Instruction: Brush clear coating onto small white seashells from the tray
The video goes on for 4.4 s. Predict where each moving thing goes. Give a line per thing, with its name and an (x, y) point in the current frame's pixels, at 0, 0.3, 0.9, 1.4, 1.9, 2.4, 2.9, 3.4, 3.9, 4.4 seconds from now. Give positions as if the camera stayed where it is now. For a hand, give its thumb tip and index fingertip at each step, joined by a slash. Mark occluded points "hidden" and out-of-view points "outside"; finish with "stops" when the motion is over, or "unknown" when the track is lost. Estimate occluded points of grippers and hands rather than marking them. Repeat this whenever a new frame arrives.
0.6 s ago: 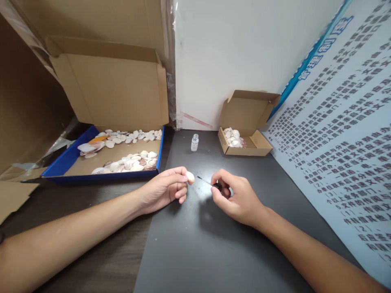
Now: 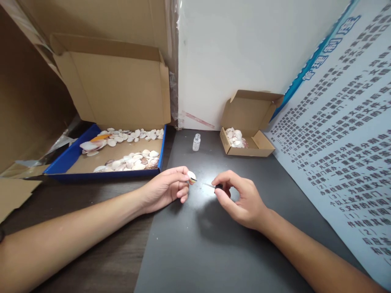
small white seashell: (192, 177) (192, 177) (191, 177) (194, 182) (193, 182) (193, 185) (194, 186) stops
left hand: (193, 178)/(189, 180) (193, 179)/(189, 180) (192, 179)/(189, 182) (195, 182)/(193, 186) (197, 176)/(188, 188) (194, 189)/(189, 189) (195, 190)/(190, 190) stops
right hand: (216, 190)/(214, 188) (217, 187)/(214, 187) (217, 191)/(214, 189) (217, 188)/(215, 188) (219, 185)/(216, 181) (217, 184)/(218, 180) stops

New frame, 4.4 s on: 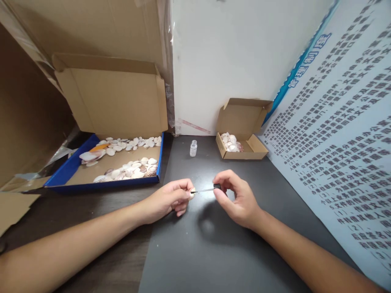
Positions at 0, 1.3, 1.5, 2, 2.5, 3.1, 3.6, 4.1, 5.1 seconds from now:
right hand: (215, 189)/(216, 186) (214, 191)/(214, 189) (214, 191)/(213, 190) (215, 193)/(214, 190) (214, 192)/(213, 189) (215, 192)/(215, 189) (214, 190)/(213, 190) stops

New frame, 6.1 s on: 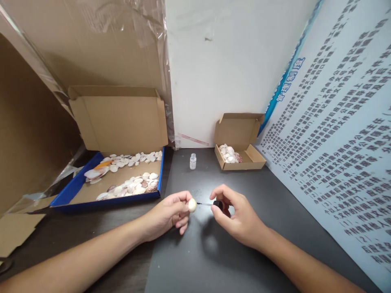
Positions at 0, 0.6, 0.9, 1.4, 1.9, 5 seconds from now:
small white seashell: (192, 204) (191, 204) (191, 202) (190, 201) (193, 207) (195, 193)
black cap with applicator brush: (215, 205) (215, 202) (216, 200) (214, 203) (210, 196) (198, 195)
left hand: (196, 208)/(190, 207) (194, 206)/(189, 207) (193, 206)/(190, 206) (193, 205)/(190, 205) (195, 214)/(193, 211) (194, 200)/(193, 199)
right hand: (214, 207)/(213, 204) (214, 205)/(214, 204) (213, 205)/(215, 204) (213, 207)/(214, 203) (208, 201)/(214, 201) (217, 192)/(215, 183)

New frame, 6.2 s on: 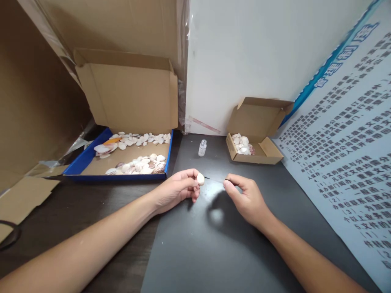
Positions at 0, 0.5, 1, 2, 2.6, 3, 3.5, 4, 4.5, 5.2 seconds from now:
small white seashell: (200, 179) (202, 181) (201, 186) (200, 186) (200, 185) (200, 185) (200, 186) stops
black cap with applicator brush: (224, 183) (225, 184) (222, 189) (222, 187) (218, 192) (219, 193) (220, 197) (221, 194) (220, 195) (221, 191)
left hand: (203, 184)/(200, 183) (207, 186)/(202, 187) (208, 187)/(201, 189) (201, 192)/(198, 190) (200, 187)/(198, 189) stops
right hand: (222, 182)/(235, 196) (225, 183)/(232, 197) (220, 186)/(235, 200) (220, 188)/(235, 200) (217, 194)/(231, 205) (217, 194)/(235, 204) (217, 196)/(233, 208) (216, 195)/(236, 205) (219, 192)/(231, 207) (222, 185)/(231, 203)

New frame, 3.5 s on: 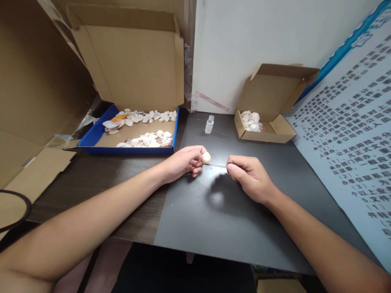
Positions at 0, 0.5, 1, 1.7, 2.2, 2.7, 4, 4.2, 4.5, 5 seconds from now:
small white seashell: (206, 158) (205, 158) (205, 159) (206, 160) (207, 162) (207, 160) (206, 158) (211, 166) (208, 162) (207, 157)
black cap with applicator brush: (227, 167) (227, 164) (226, 165) (228, 162) (230, 159) (227, 162) (228, 156) (233, 157) (230, 148) (233, 156)
left hand: (205, 159)/(204, 160) (206, 159)/(202, 161) (206, 159)/(203, 162) (205, 161)/(204, 163) (206, 163)/(204, 163) (207, 162)/(206, 163) (207, 162)/(204, 161) (212, 168)/(210, 168) (208, 161)/(206, 162) (206, 162)/(204, 160)
right hand: (223, 166)/(239, 177) (222, 165)/(242, 175) (226, 162)/(237, 176) (229, 156)/(237, 173) (228, 159)/(236, 172) (225, 162)/(232, 174) (228, 154)/(229, 168) (236, 153)/(231, 169) (233, 143)/(233, 161) (232, 151)/(237, 166)

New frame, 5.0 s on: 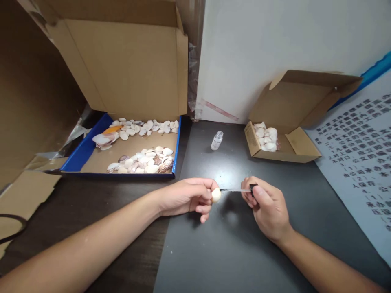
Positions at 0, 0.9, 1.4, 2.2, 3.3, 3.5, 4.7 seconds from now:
small white seashell: (216, 195) (214, 194) (215, 202) (215, 197) (216, 198) (217, 198) (217, 202)
black cap with applicator brush: (248, 190) (248, 198) (243, 195) (252, 195) (249, 199) (242, 203) (251, 205)
left hand: (215, 202)/(212, 198) (219, 198)/(211, 199) (218, 208)/(209, 205) (220, 202)/(211, 203) (221, 202)/(213, 202) (221, 202)/(213, 203) (222, 206)/(213, 207)
right hand: (246, 184)/(252, 203) (253, 190)/(248, 211) (247, 189)/(243, 210) (260, 189)/(247, 206) (250, 196)/(246, 213) (243, 201)/(242, 217) (254, 204)/(250, 218)

